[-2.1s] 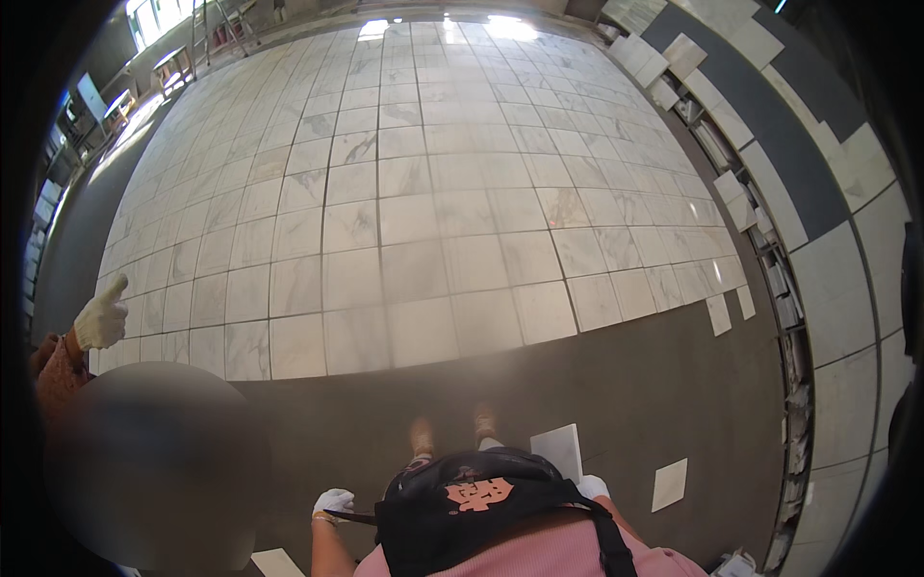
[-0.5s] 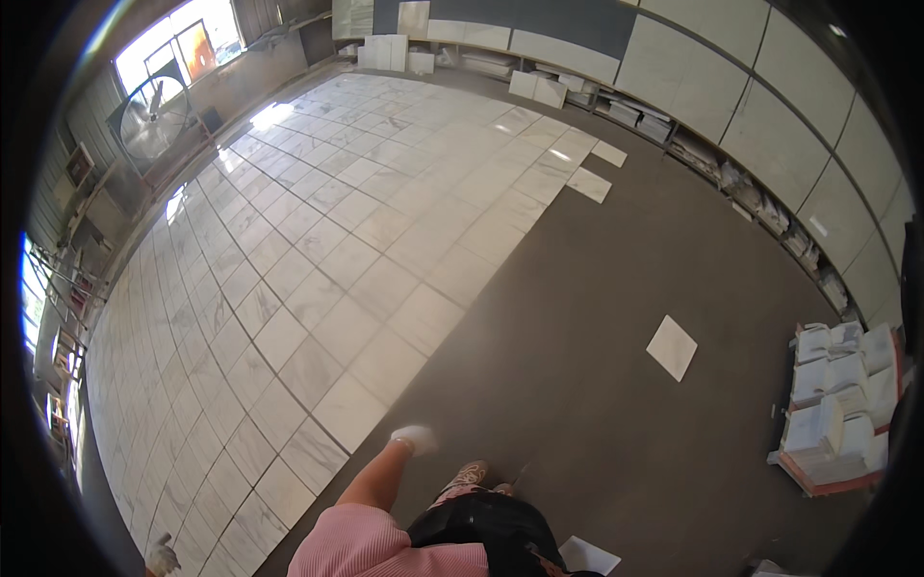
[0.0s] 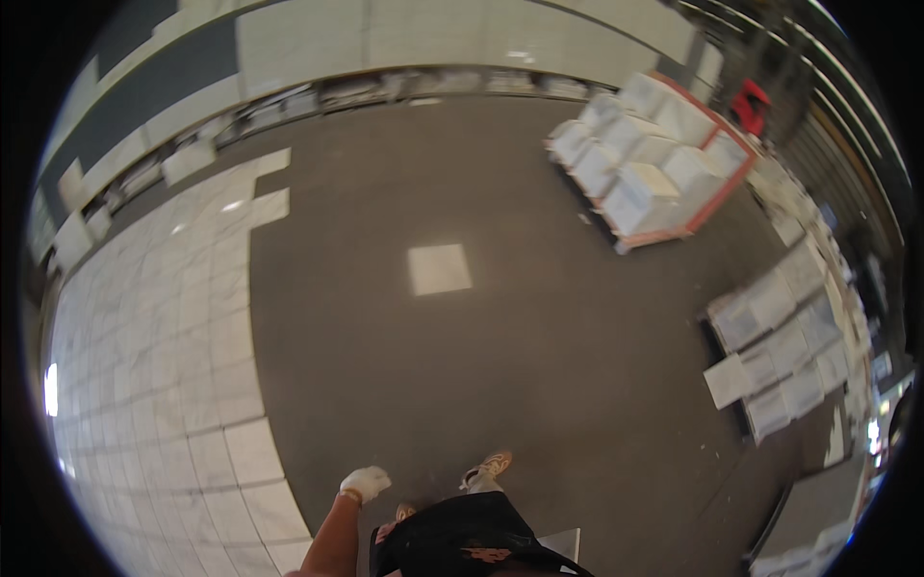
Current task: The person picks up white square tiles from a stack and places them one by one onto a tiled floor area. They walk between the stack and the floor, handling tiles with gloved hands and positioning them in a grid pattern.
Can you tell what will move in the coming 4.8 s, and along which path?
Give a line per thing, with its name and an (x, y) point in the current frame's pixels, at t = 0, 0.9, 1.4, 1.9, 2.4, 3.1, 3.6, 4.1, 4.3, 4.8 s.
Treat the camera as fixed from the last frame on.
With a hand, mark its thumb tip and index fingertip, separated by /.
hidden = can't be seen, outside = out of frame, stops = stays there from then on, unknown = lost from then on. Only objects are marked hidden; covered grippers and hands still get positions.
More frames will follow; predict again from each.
white square marble tile: (562, 545) (666, 433) (712, 412) (735, 394) (727, 380) stops
left hand: (377, 489)/(387, 484) (474, 305)/(470, 305) (608, 296)/(604, 297) (642, 309)/(642, 311) (705, 327)/(696, 326) (730, 357)/(719, 362) (718, 359)/(708, 366) (669, 368)/(666, 370) (663, 361)/(664, 363) (657, 300)/(653, 302)
right hand: (562, 553)/(567, 548) (654, 467)/(655, 470) (706, 437)/(703, 440) (739, 418)/(736, 421) (730, 403)/(728, 403) (723, 401)/(721, 404) (721, 409)/(720, 411) (727, 351)/(721, 357) (723, 337)/(718, 338) (688, 261)/(686, 260)

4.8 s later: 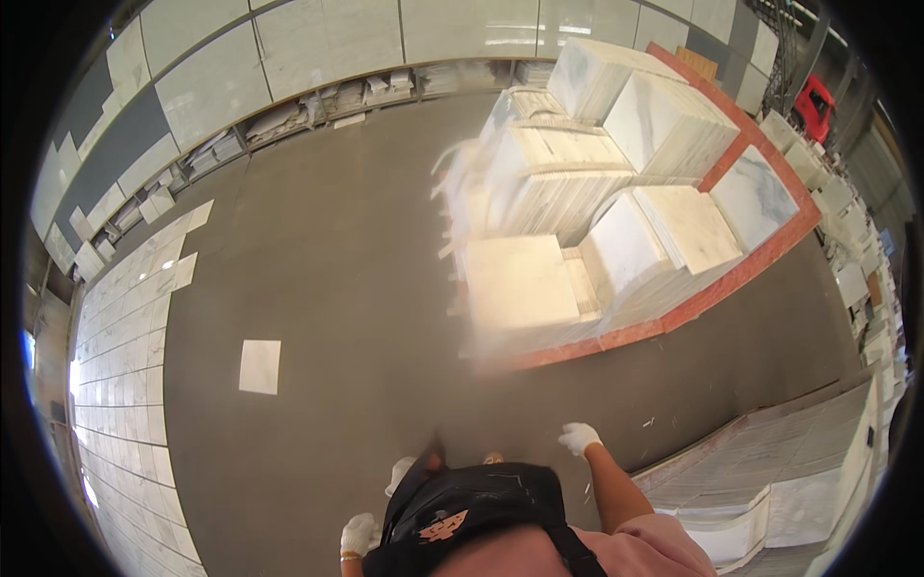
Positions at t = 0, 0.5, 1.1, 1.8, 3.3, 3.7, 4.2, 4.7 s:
plain white square marble tile: (624, 245) (624, 245) (624, 245) (624, 245) (624, 245) (624, 245) (621, 244) (591, 258)
left hand: (375, 526)/(376, 523) (292, 419)/(294, 421) (320, 303)/(321, 308) (379, 186)/(378, 193) (548, 174)/(559, 162) stops
right hand: (562, 448)/(563, 440) (498, 367)/(521, 357) (481, 338)/(492, 347) (461, 342)/(472, 363) (636, 263)/(643, 254) (635, 266)/(642, 261) (629, 262)/(640, 259) (597, 279)/(598, 286)

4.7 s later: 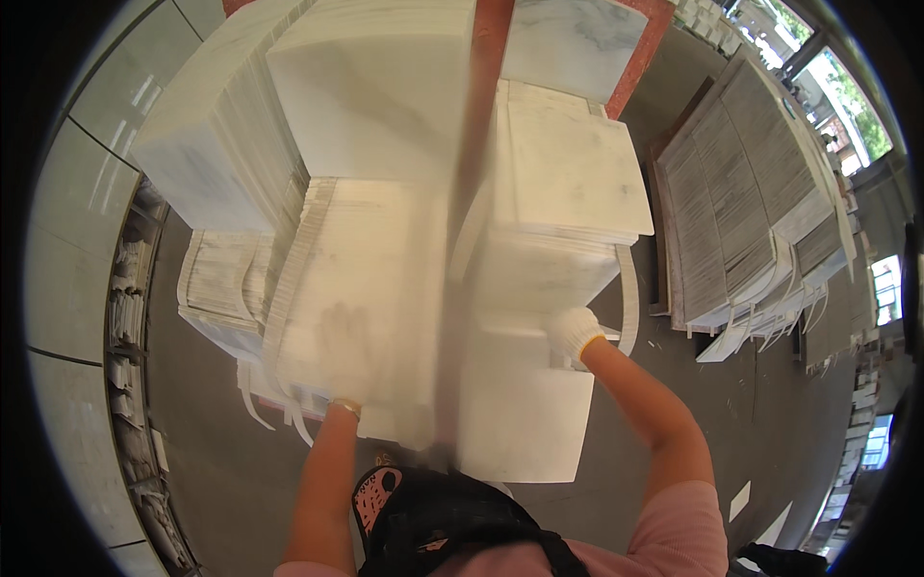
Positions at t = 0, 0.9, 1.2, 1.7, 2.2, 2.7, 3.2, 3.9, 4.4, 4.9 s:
plain white square marble tile: (528, 329) (562, 529) (491, 553) (350, 532) outside (250, 573) (234, 550) (205, 510) (186, 484) (177, 430)
left hand: (379, 343)/(359, 312) (471, 443)/(480, 418) (442, 513)/(461, 488) (288, 498)/(285, 473) (226, 543)/(232, 538) (206, 544)/(219, 545) (189, 521)/(201, 521) (162, 478)/(176, 480) (145, 449)/(159, 451) (144, 382)/(159, 388)
right hand: (559, 334)/(563, 334) (656, 558)/(667, 534) outside outside outside outside/(274, 570) outside/(395, 569) (396, 538)/(412, 528) (366, 408)/(367, 385) (363, 399)/(358, 374)

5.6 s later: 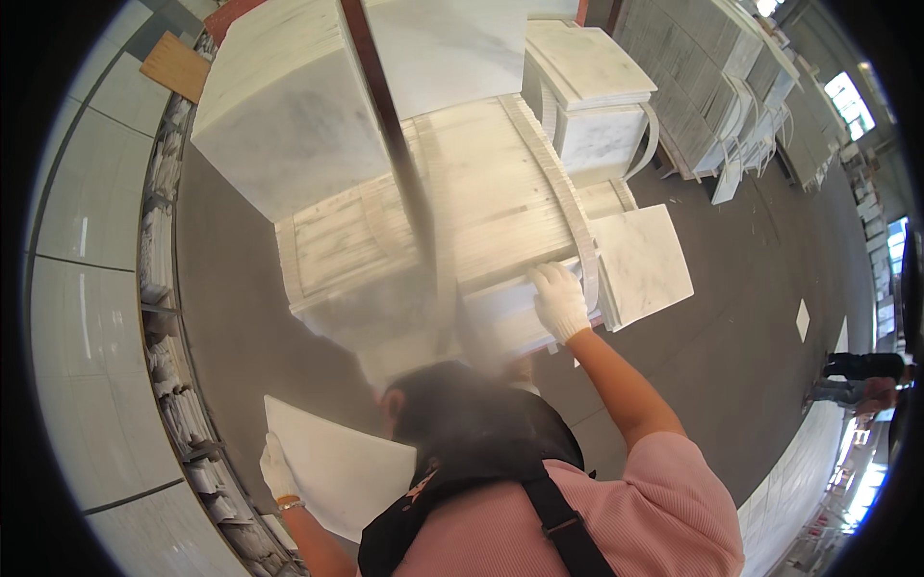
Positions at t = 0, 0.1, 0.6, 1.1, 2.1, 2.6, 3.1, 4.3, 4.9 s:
plain white square marble tile: (336, 467) (343, 471) (355, 471) (371, 439) (416, 438) (427, 451) (422, 453) (389, 448) (402, 456)
white square marble tile: (517, 313) (518, 319) (522, 336) (592, 396) (669, 259) (641, 252) stops
white marble tile with grey vein: (448, 55) (448, 55) (448, 55) (448, 55) (448, 55) (448, 55) (448, 55) (444, 51) (498, 113)
left hand: (267, 433)/(285, 441) (274, 439)/(292, 444) (284, 437)/(299, 440) (300, 389)/(310, 405) (331, 402)/(336, 415) (338, 432)/(342, 440) (334, 433)/(343, 444) (322, 463)/(340, 478) (325, 462)/(346, 475)
right hand: (542, 293)/(533, 274) (546, 302)/(538, 287) (545, 350)/(547, 349) (638, 419)/(636, 410) (695, 283)/(686, 274) (666, 275)/(663, 270) (663, 249)/(667, 252) (474, 18)/(466, 5) (533, 92)/(532, 80)

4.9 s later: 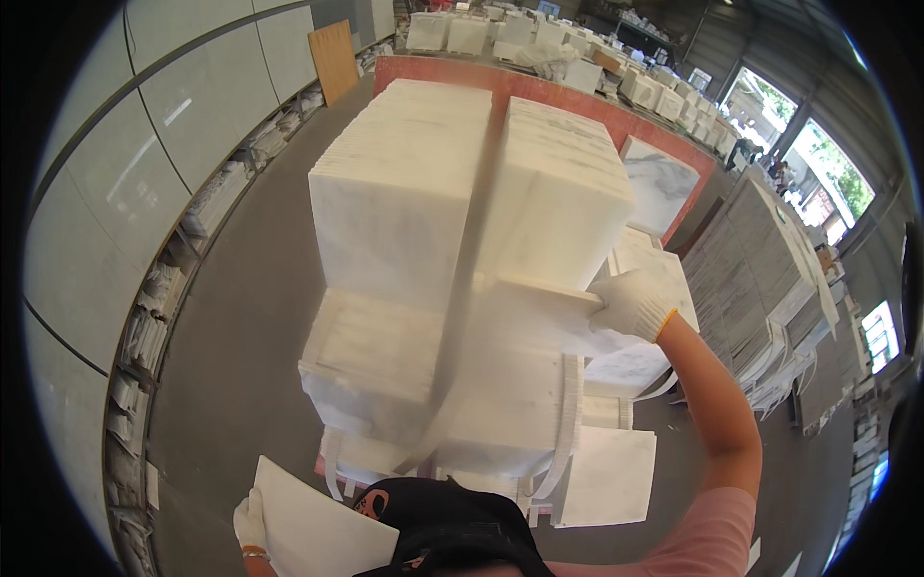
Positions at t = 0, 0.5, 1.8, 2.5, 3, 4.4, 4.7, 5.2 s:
plain white square marble tile: (318, 528) (316, 531) (324, 535) (329, 539) (309, 480) outside hidden hidden
white marble tile with grey vein: (556, 323) (528, 389) (514, 386) (514, 386) (514, 386) hidden hidden hidden
white marble tile with faint veins: (556, 231) (556, 231) (546, 225) (565, 256) (598, 562) outside outside hidden
left hand: (251, 489)/(260, 508) (248, 494)/(259, 514) (258, 503)/(265, 523) (260, 507)/(268, 527) (284, 424)/(282, 434) outside unknown
right hand: (592, 320)/(597, 306) (554, 368)/(553, 353) (580, 197)/(576, 182) (592, 263)/(597, 242) outside/(626, 575) outside outside unknown

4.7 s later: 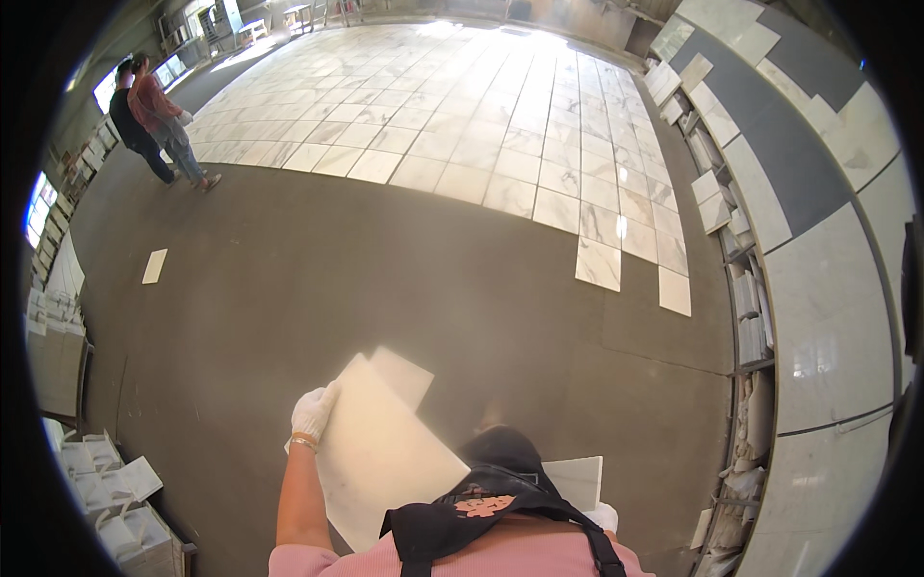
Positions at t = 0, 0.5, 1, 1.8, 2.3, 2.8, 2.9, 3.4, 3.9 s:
plain white square marble tile: (381, 454) (373, 340) (371, 223) (363, 154) (345, 134) (342, 122) (343, 117) (355, 90) (350, 87)
white marble tile with faint veins: (575, 482) (560, 357) (553, 249) (506, 178) (477, 143) (464, 143) (462, 139) (454, 107) (448, 93)
left hand: (334, 385)/(334, 402) (323, 286)/(325, 311) (338, 184)/(337, 206) (333, 127)/(332, 145) (324, 111)/(321, 128) (320, 104)/(317, 120) (319, 100)/(317, 116) (332, 75)/(330, 88) (328, 76)/(327, 85)
right hand: (577, 515)/(585, 508) (578, 376)/(584, 378) (563, 261)/(571, 260) (515, 177)/(519, 181) (480, 145)/(488, 149) (468, 146)/(472, 151) (468, 141)/(472, 146) (462, 106)/(467, 110) (453, 90)/(459, 94)

